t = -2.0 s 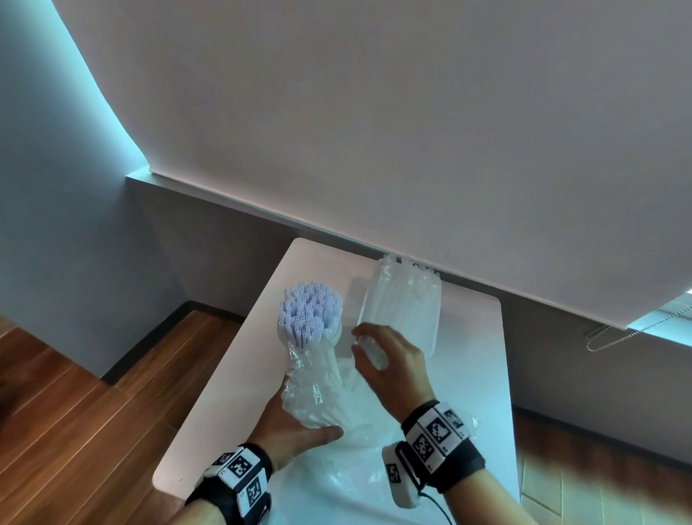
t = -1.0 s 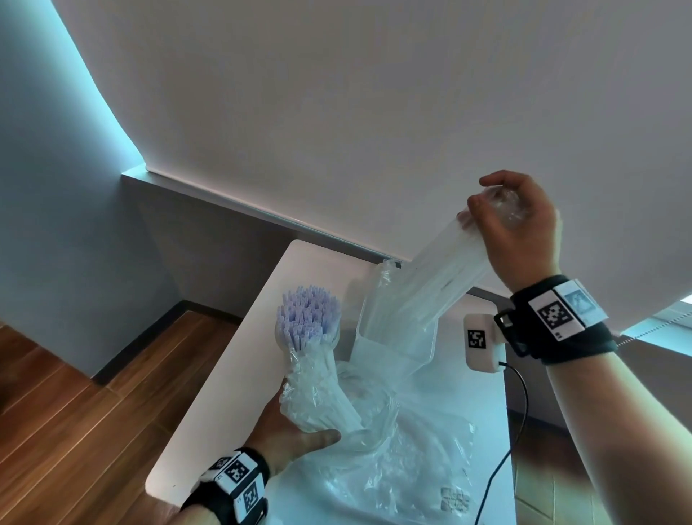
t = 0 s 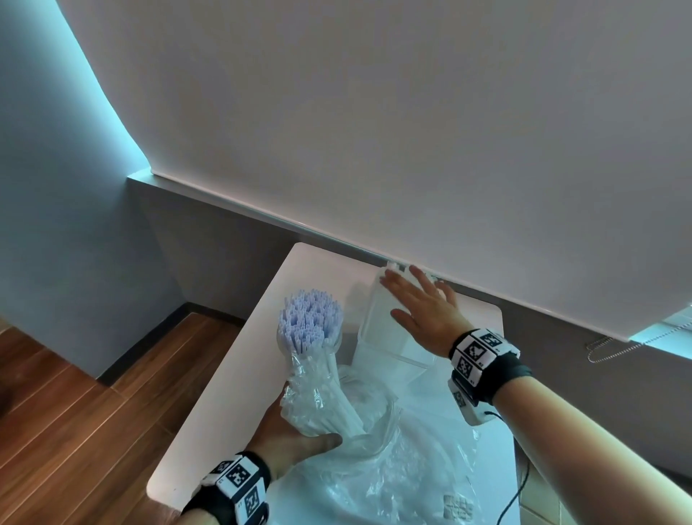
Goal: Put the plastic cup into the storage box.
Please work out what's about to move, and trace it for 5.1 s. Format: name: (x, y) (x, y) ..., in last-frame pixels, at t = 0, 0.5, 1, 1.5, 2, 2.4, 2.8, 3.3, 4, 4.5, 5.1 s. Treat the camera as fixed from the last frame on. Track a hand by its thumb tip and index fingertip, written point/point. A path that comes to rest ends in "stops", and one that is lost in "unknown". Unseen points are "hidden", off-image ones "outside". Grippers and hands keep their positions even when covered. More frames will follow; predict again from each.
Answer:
bundle of clear wrapped straws: hidden hidden hidden (344, 382) (348, 393) (347, 393) (389, 344) (445, 275) hidden hidden hidden
left hand: (343, 447)/(321, 398) (344, 450)/(319, 396) (347, 449)/(325, 402) (348, 445)/(319, 398) (341, 432)/(312, 392) (344, 432)/(314, 394) (336, 445)/(323, 403) (337, 443)/(323, 404) (339, 444)/(323, 407) (341, 436)/(320, 403) (341, 438)/(324, 403)
right hand: (394, 307)/(385, 272) (404, 308)/(384, 277) (338, 397)/(321, 346) (331, 387)/(322, 369) (347, 368)/(340, 349) (339, 374)/(340, 356) (401, 288)/(409, 271) (482, 206)/(501, 188) (397, 320)/(392, 288) (386, 329)/(381, 284) (336, 407)/(322, 356)

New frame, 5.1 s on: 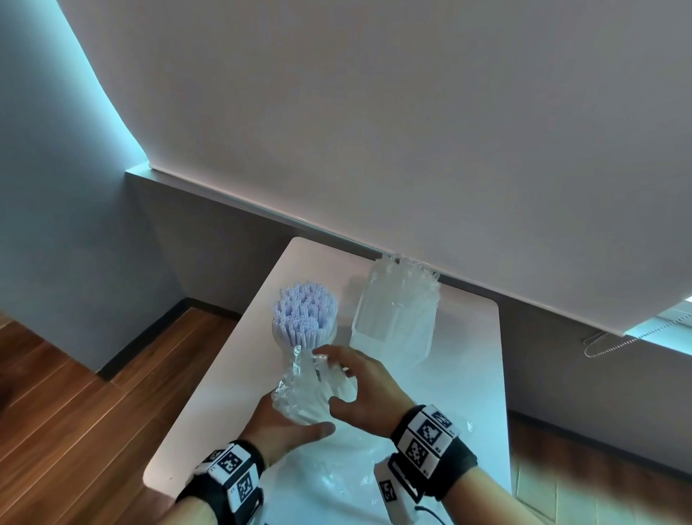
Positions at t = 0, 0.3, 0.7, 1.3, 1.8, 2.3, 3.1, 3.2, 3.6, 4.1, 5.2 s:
bundle of clear wrapped straws: hidden hidden (341, 386) (354, 399) (381, 361) (434, 265) (395, 304) (395, 306) hidden hidden hidden
left hand: (335, 432)/(319, 397) (335, 433)/(324, 394) (342, 433)/(323, 392) (337, 429)/(321, 400) (334, 433)/(318, 396) (333, 433)/(317, 401) (337, 433)/(318, 395) (335, 432)/(317, 395) (335, 432)/(317, 397) (337, 431)/(319, 392) (335, 418)/(324, 391)
right hand: (331, 400)/(317, 350) (327, 396)/(326, 364) (327, 390)/(324, 372) (346, 374)/(347, 362) (380, 308)/(392, 294) (456, 199)/(478, 184) (383, 274)/(396, 258) (383, 283)/(402, 252) (380, 303)/(378, 267) (362, 315)/(363, 271) (324, 401)/(327, 365)

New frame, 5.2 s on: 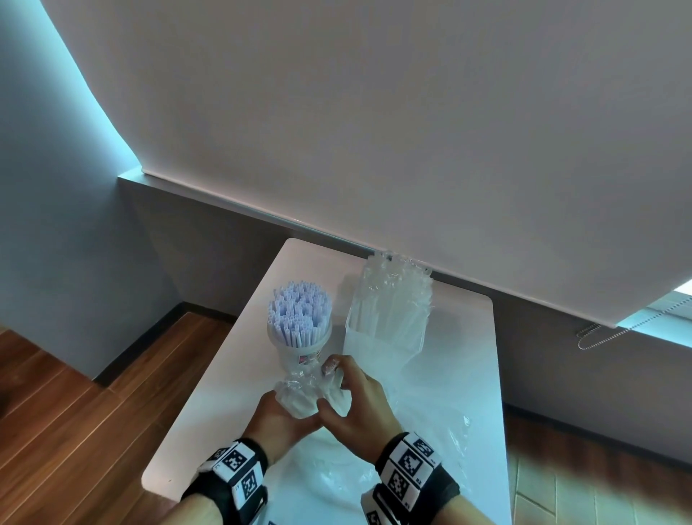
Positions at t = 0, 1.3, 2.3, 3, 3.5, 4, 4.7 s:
bundle of clear wrapped straws: (335, 395) (346, 389) (433, 296) (434, 274) (434, 280) (404, 310) hidden
bundle of clear wrapped straws: (299, 396) (309, 386) (316, 388) stops
left hand: (332, 417)/(321, 390) (339, 398)/(330, 379) (333, 401)/(328, 389) stops
right hand: (320, 400)/(323, 364) (323, 391)/(336, 375) (452, 243)/(486, 228) (456, 218)/(484, 209) (442, 233)/(463, 216) (389, 301)/(403, 267) (369, 336)/(368, 293)

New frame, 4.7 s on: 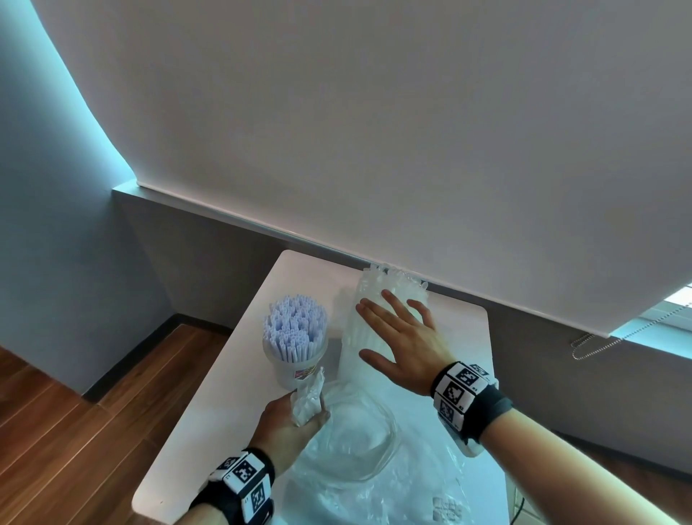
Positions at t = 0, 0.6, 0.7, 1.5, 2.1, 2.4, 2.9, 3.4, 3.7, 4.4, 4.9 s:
bundle of clear wrapped straws: (309, 402) (314, 402) (315, 402) (325, 403) (362, 386) (413, 316) (385, 326) hidden hidden hidden hidden
left hand: (328, 414)/(321, 406) (332, 417)/(324, 407) (333, 416)/(325, 408) (343, 418)/(343, 398) (332, 404)/(338, 372) (352, 360)/(359, 325) (358, 353)/(362, 350) (358, 355)/(357, 359) (359, 354)/(355, 348) (391, 305)/(385, 302) (404, 316)/(411, 278)
right hand: (363, 350)/(362, 306) (377, 312)/(367, 296) (364, 320)/(360, 295) (305, 414)/(293, 370) (361, 353)/(373, 339) (437, 258)/(454, 250) (372, 291)/(385, 273) (357, 341)/(345, 312) (362, 333)/(360, 308) (416, 302)/(408, 285) (439, 318)/(440, 298)

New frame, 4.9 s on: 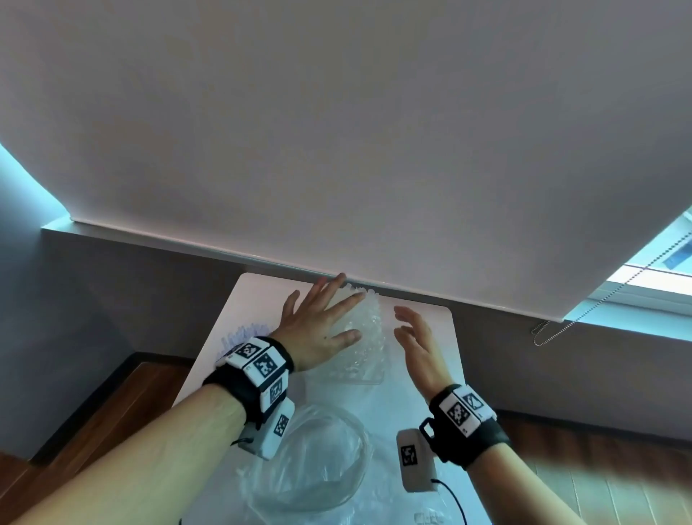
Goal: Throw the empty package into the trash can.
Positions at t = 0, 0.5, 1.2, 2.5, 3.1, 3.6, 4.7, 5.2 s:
crumpled clear plastic bag: (314, 461) (314, 461) (314, 461) (334, 443) (368, 407) (396, 359) (459, 469) (420, 361)
left hand: (359, 332)/(363, 292) (357, 316)/(354, 295) (354, 379)/(353, 368) (247, 371)/(223, 352) (293, 419)/(298, 322) (410, 398)/(393, 314) (453, 483)/(452, 453) (436, 402)/(420, 350)
right hand: (396, 328)/(395, 308) (378, 338)/(372, 323) (410, 381)/(398, 380) (457, 372)/(456, 371) (442, 429)/(448, 384) (387, 443)/(402, 348) (455, 400)/(484, 409) (432, 379)/(415, 352)

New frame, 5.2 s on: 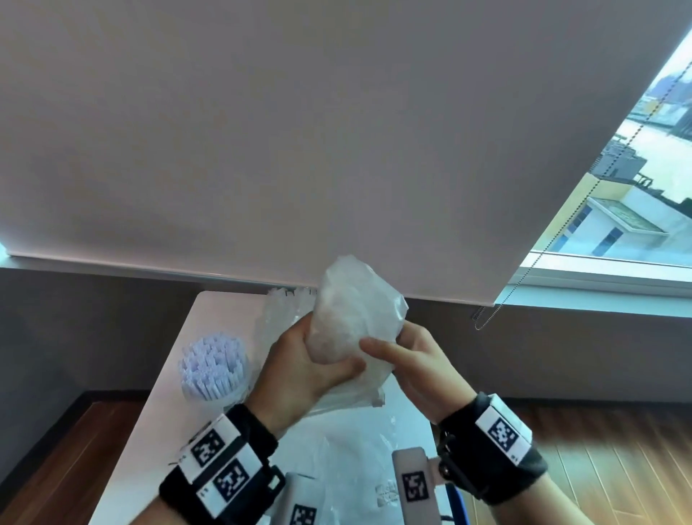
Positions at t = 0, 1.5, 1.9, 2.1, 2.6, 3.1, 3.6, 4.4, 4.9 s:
crumpled clear plastic bag: (353, 330) (283, 412) (294, 418) (315, 405) (364, 386) (321, 362) (330, 387) (352, 388) (334, 373)
clear plastic bag with label: (341, 460) (341, 460) (364, 468) (418, 444) (489, 463) (373, 444) (387, 410) (411, 403) (376, 377)
left hand: (366, 360)/(353, 323) (262, 433)/(299, 416) (294, 435)/(306, 429) (339, 432)/(325, 401) (379, 396)/(374, 389) (312, 342)/(322, 343) (323, 368)/(334, 376) (346, 384)/(348, 376) (351, 392)/(330, 354)
right hand: (362, 342)/(353, 328) (397, 439)/(430, 432) (438, 448)/(421, 445) (453, 384)/(440, 376) (479, 346)/(472, 337) (411, 400)/(409, 393) (416, 373)/(411, 329) (466, 315)/(454, 293) (403, 376)/(410, 337)

